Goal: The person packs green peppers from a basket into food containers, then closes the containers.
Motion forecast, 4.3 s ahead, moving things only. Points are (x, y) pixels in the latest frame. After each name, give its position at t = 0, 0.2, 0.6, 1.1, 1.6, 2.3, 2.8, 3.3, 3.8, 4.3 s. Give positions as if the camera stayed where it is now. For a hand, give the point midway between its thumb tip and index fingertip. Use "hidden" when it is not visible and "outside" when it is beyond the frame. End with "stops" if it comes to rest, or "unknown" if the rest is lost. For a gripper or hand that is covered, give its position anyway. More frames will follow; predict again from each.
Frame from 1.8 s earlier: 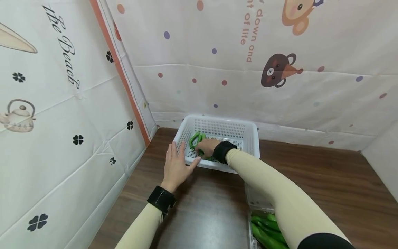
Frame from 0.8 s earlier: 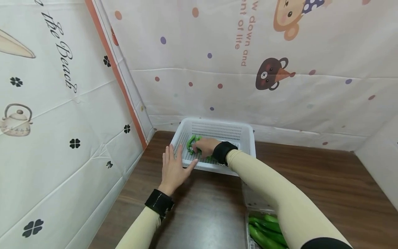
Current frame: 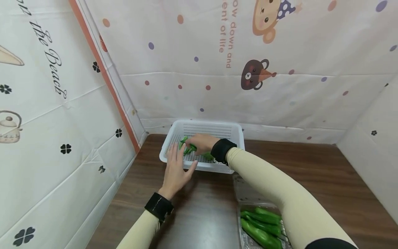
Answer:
bunch of green peppers: (190, 148) (191, 148) (203, 148) (220, 155) (234, 165) (247, 177) (254, 187) (261, 199) (264, 219) (265, 235)
left hand: (191, 154) (194, 156) (203, 162) (215, 171) (225, 180) (238, 198) (246, 209) (250, 221) (249, 223) unknown
right hand: (193, 153) (193, 153) (202, 153) (218, 161) (231, 171) (244, 184) (252, 194) (259, 207) (264, 231) (268, 246)

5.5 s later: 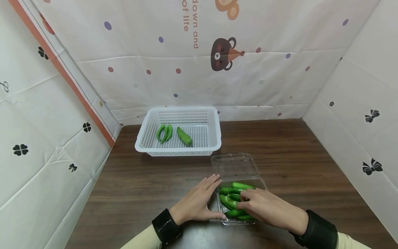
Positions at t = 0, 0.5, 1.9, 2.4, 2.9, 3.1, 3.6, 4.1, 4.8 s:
right hand: (243, 214) (243, 213) (234, 201) (209, 165) (182, 142) (177, 135) (169, 131) (164, 131) (159, 132)

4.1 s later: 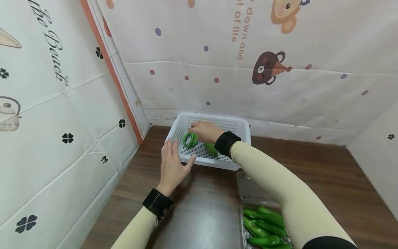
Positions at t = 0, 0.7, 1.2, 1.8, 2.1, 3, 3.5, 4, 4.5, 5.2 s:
bunch of thin green peppers: (188, 140) (188, 140) (187, 141) (187, 143) (186, 142) (187, 143) (187, 142) (187, 140) (191, 138) (200, 141)
right hand: (193, 138) (188, 137) (188, 136) (186, 138) (187, 139) (189, 142) (188, 142) (189, 142) (194, 141) (201, 145)

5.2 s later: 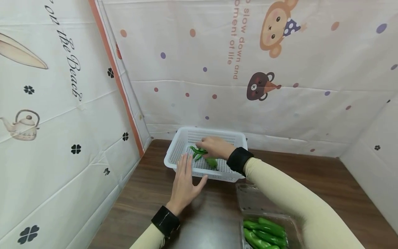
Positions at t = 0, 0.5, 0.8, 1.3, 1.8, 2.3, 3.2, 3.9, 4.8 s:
bunch of thin green peppers: (200, 151) (216, 155) (228, 163) (247, 177) (260, 189) (268, 197) (279, 210) (275, 217) (276, 219)
left hand: (200, 167) (211, 174) (217, 180) (229, 192) (243, 206) (251, 220) (258, 232) (258, 240) unknown
right hand: (201, 155) (215, 158) (227, 168) (247, 183) (260, 194) (269, 202) (278, 216) (277, 223) (281, 225)

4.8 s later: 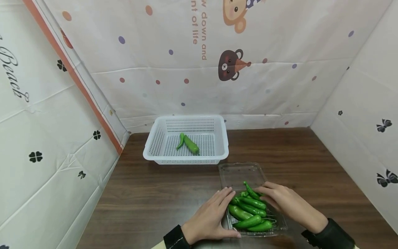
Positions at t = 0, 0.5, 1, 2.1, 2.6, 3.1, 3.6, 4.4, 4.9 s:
right hand: (260, 199) (260, 199) (260, 199) (260, 199) (258, 190) (235, 171) (203, 150) (182, 138) (181, 140)

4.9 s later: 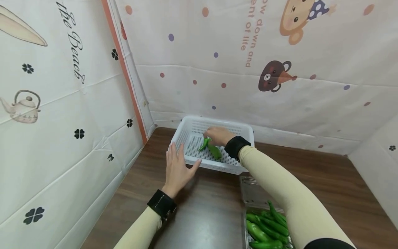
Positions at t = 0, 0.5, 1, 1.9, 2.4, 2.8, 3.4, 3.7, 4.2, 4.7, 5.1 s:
small slender green pepper: (205, 144) (203, 145) (203, 146) (204, 147) (204, 147) (204, 141) (212, 145) (214, 148) (227, 157) (240, 168) (248, 177)
left hand: (192, 153) (191, 150) (190, 150) (189, 150) (190, 150) (195, 150) (211, 164) (217, 170) (229, 181) (241, 192) (247, 198)
right hand: (208, 143) (205, 146) (205, 145) (207, 145) (208, 145) (209, 142) (217, 147) (221, 152) (233, 162) (248, 175) (255, 184)

